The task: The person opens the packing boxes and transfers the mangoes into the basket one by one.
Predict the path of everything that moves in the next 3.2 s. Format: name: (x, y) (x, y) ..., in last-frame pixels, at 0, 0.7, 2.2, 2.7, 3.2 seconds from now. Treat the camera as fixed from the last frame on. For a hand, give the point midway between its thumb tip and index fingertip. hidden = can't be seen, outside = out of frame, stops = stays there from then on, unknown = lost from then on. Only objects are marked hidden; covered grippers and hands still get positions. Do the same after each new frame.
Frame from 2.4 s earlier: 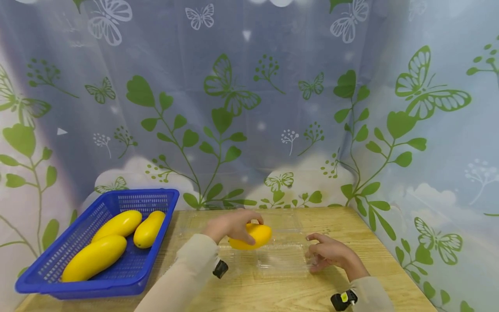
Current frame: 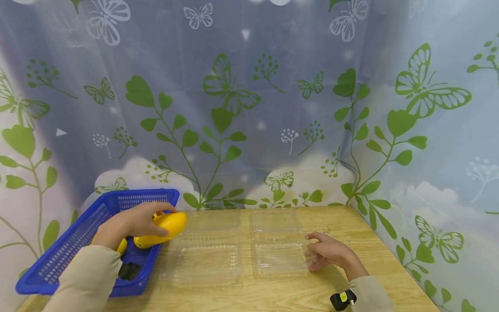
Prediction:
yellow mango: (161, 230) (143, 231) (135, 246) (126, 263) (126, 263)
left hand: (178, 221) (159, 223) (153, 237) (150, 237) unknown

